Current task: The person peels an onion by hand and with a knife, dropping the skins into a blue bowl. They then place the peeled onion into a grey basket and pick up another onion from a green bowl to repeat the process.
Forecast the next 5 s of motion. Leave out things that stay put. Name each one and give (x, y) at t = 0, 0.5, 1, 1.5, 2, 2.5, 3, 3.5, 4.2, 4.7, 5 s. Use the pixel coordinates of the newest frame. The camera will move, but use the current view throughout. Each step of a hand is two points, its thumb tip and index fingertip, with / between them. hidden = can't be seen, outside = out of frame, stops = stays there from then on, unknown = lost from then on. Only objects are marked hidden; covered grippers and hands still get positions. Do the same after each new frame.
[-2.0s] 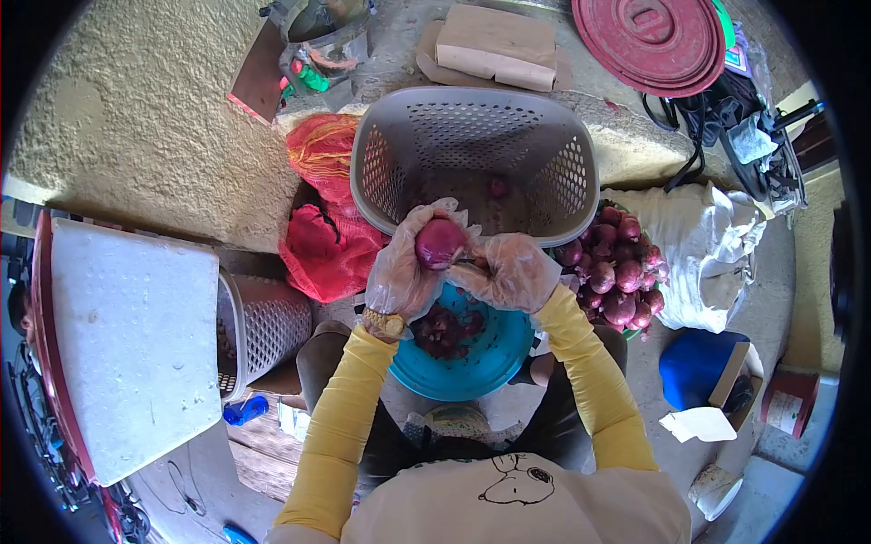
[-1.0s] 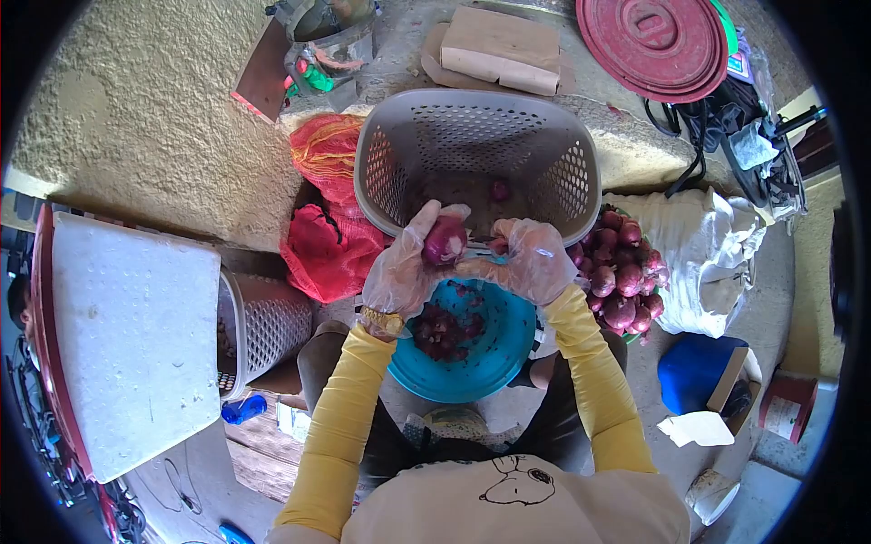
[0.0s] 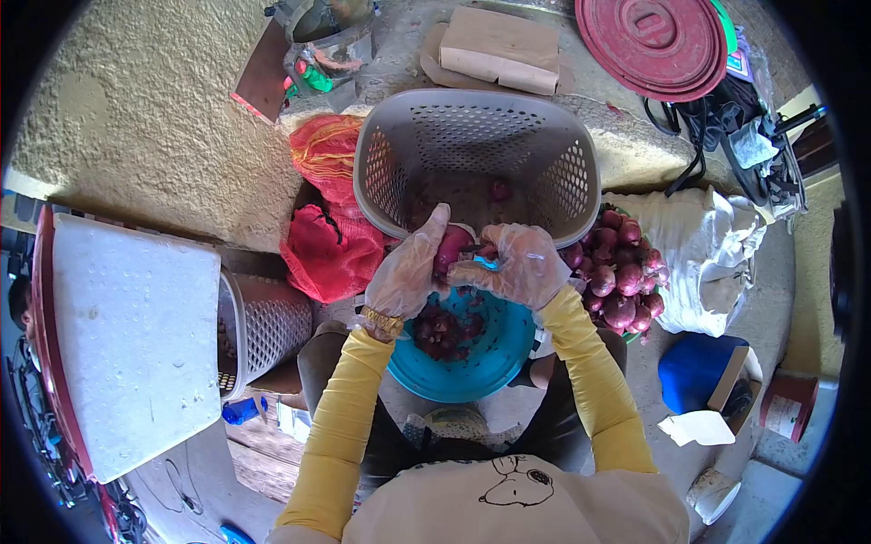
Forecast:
peeled purple onion: (452, 250) (451, 249) (436, 233) (440, 224) (430, 223) (447, 210) stops
red-handled knife: (482, 249) (479, 264) (470, 282) (473, 286) (487, 281) (506, 284) (669, 241) (662, 249) (540, 280) (519, 291) (523, 288)
red onion with dry skin: (651, 258) (651, 258) (651, 258) (651, 258) (651, 258) (651, 258) (651, 258) (654, 258) (501, 277) (473, 284) (465, 280)
left hand: (435, 226)/(457, 240) (433, 212)/(464, 247) (401, 201)/(440, 207) (463, 241)/(443, 194) (402, 201)/(435, 205) (424, 207)/(449, 207) (433, 206)/(458, 204) (435, 209)/(458, 206) (508, 317)/(510, 255) (485, 307)/(489, 262) (465, 275)/(479, 261)
right hand: (455, 281)/(482, 246) (456, 285)/(472, 254) (457, 312)/(481, 280) (466, 309)/(485, 287) (482, 302)/(501, 285) (504, 304)/(516, 288) (652, 239)/(663, 238) (639, 261)/(653, 251) (521, 272)/(500, 274) (488, 283)/(478, 283) (497, 278)/(491, 281)

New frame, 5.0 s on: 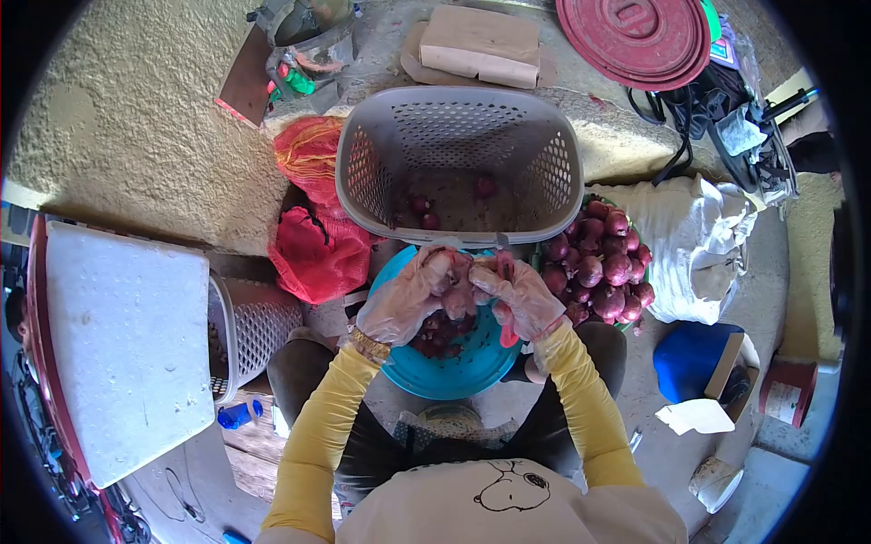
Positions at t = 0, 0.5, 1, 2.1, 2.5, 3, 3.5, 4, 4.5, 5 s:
red-handled knife: (505, 279) (486, 290) (466, 330) (494, 261) (496, 261) (492, 258) (495, 254) (492, 259) (500, 255) (474, 267)
red onion with dry skin: (444, 272) (432, 272) (407, 247) (464, 256) (467, 257) (444, 265) (437, 253) (439, 259) (422, 260) (425, 265)
left hand: (445, 267)/(460, 254) (433, 261)/(438, 246) (410, 252)/(414, 226) (432, 264)/(446, 235) (449, 322)/(440, 251) (423, 243)/(449, 231) (451, 275)/(442, 224) (450, 276)/(440, 237) (402, 238)/(427, 229) (442, 276)/(430, 240)
right hand: (477, 269)/(473, 273) (453, 301)/(454, 295) (453, 339)/(463, 326) (466, 271)/(458, 239) (469, 270)/(462, 238) (467, 251)/(460, 248) (468, 246)/(458, 234) (464, 251)/(465, 249) (471, 249)/(466, 252) (438, 297)/(464, 261)

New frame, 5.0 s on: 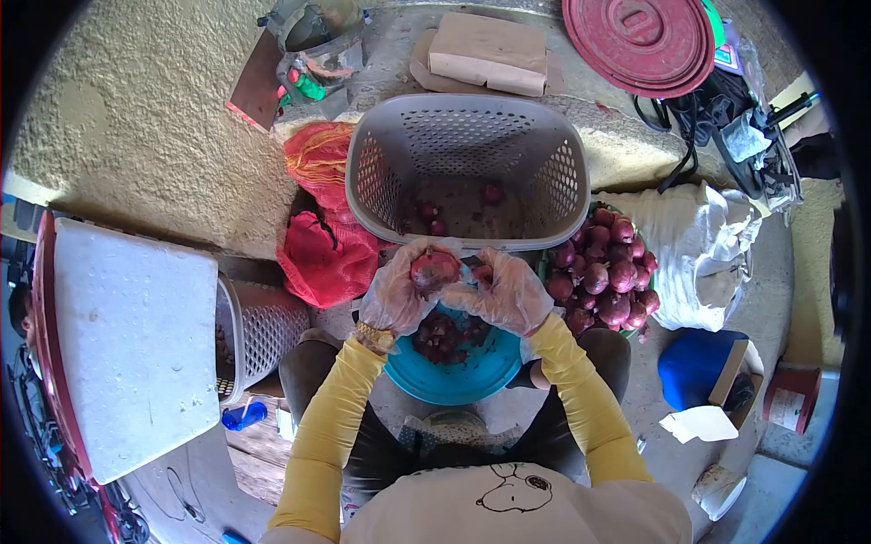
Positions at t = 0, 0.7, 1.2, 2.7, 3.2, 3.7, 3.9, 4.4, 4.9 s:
red-handled knife: (482, 273) (472, 279) (469, 286) (482, 261) (482, 277) (475, 319) (474, 321) (474, 300) (505, 270)
red onion with dry skin: (434, 271) (439, 272) (439, 271) (447, 263) (449, 269) (430, 251) (431, 254) (423, 249) (435, 234)
left hand: (450, 282)/(439, 246) (457, 284)/(453, 252) (455, 274)/(451, 244) (421, 232)/(463, 242) (429, 236)/(460, 252) (408, 229)/(432, 235) (410, 245)/(430, 232) (426, 259)/(424, 223) (442, 250)/(435, 203)
right hand: (447, 302)/(472, 267) (443, 304)/(457, 274) (442, 306)/(459, 289) (453, 284)/(468, 253) (456, 282)/(464, 273) (445, 336)/(472, 322) (451, 338)/(477, 322) (478, 313)/(483, 306) (507, 278)/(500, 256)

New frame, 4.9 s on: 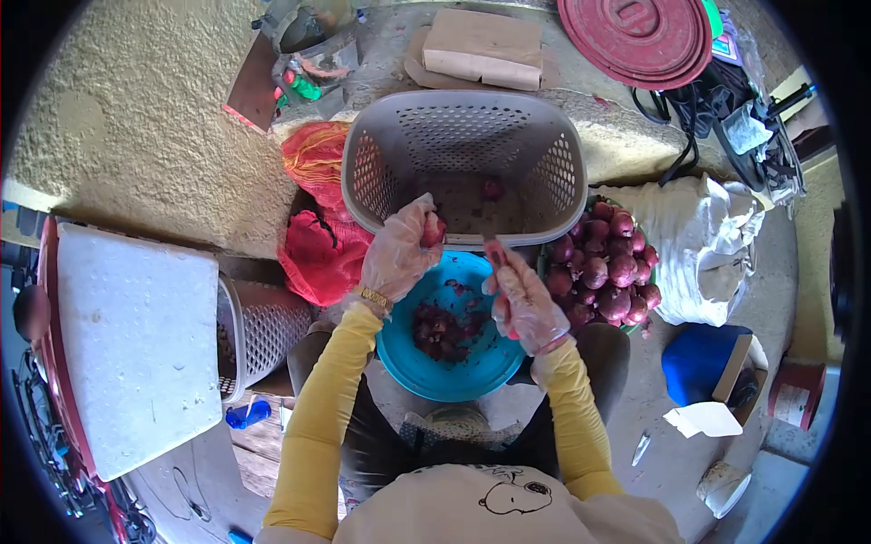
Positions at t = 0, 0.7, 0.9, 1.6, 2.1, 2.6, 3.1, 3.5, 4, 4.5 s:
red-handled knife: (499, 265) (489, 259) (489, 257) (483, 257) (475, 255) (473, 254) (469, 251) (466, 254) (466, 259) (466, 289)
red onion with dry skin: (429, 230) (442, 225) (441, 226) (450, 233) (451, 231) (452, 231) (452, 232) (453, 234) (455, 236) (421, 226)
left hand: (436, 246)/(429, 200) (449, 248)/(439, 194) (449, 248)/(441, 198) (455, 253)/(448, 206) (458, 251)/(451, 206) (459, 251)/(453, 205) (458, 250)/(453, 206) (455, 248)/(453, 205) (458, 252)/(457, 208) (432, 246)/(419, 202)
right hand: (501, 273)/(494, 251) (487, 278)/(490, 250) (486, 279)/(491, 251) (482, 290)/(498, 249) (473, 293)/(488, 249) (467, 294)/(481, 258) (463, 299)/(472, 258) (471, 308)/(466, 274) (473, 310)/(460, 272) (465, 326)/(482, 281)

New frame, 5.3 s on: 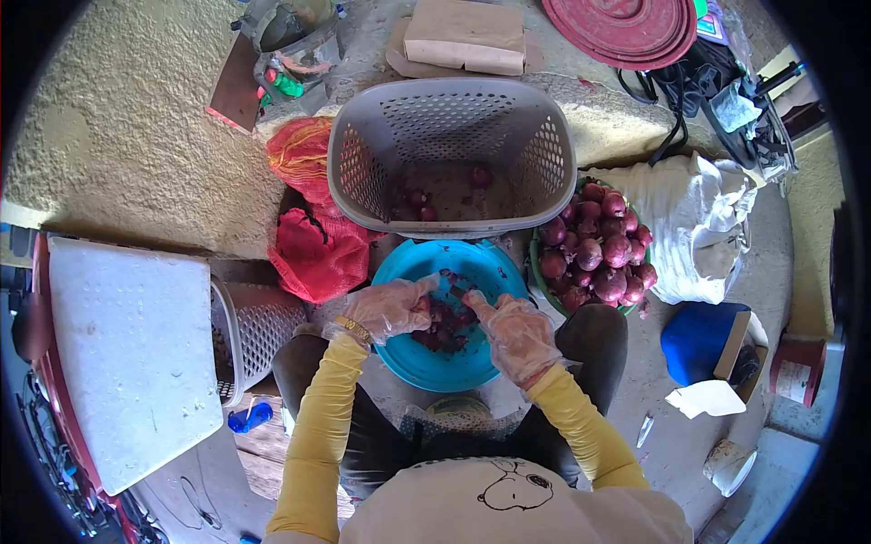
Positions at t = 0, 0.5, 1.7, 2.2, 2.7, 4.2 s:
red-handled knife: (470, 299) (510, 267) (484, 188) (483, 182) (484, 179) (475, 215)
red onion with dry skin: (416, 305) (414, 247) (418, 184) (415, 194) (427, 195) (448, 219)
left hand: (430, 321)/(430, 276) (398, 227)/(424, 224) (383, 162)/(422, 156) (386, 166)/(429, 171) (398, 166)/(446, 177) (450, 216)/(451, 191)
right hand: (496, 329)/(478, 296) (527, 256)/(501, 253) (486, 178)/(468, 171) (487, 173)/(467, 175) (467, 186)/(469, 190) (466, 249)/(482, 202)

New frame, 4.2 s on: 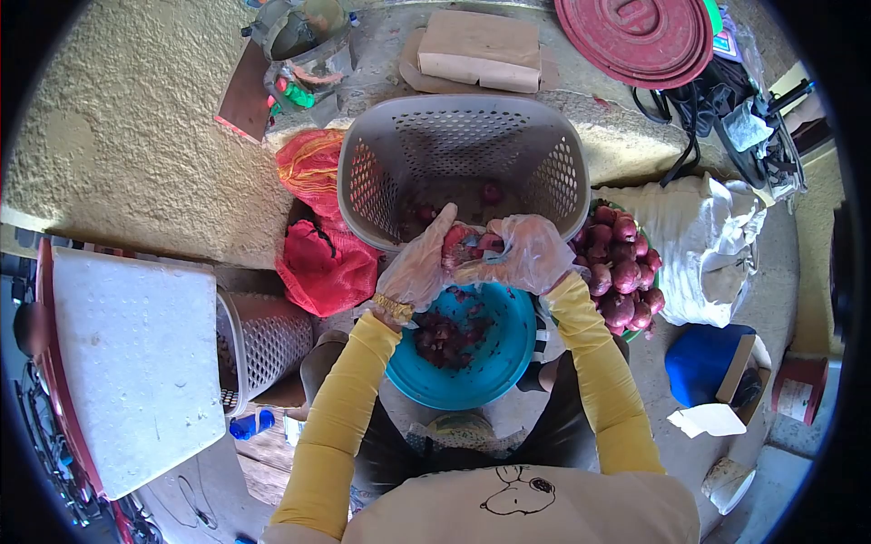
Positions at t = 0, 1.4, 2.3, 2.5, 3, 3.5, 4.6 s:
red onion with dry skin: (460, 246) (460, 244) (461, 256) (460, 256) (460, 256) (455, 249) (459, 266)
left hand: (462, 244)/(463, 217) (443, 224)/(455, 234) (458, 237)/(478, 229) (470, 260)/(470, 234) (482, 275)/(471, 236) (457, 239)/(468, 229) (455, 230)/(469, 241)
right hand: (476, 278)/(494, 229) (473, 277)/(494, 230) (462, 292)/(480, 243) (467, 290)/(476, 239) (462, 284)/(496, 249) (459, 280)/(480, 243) (464, 295)/(494, 256)

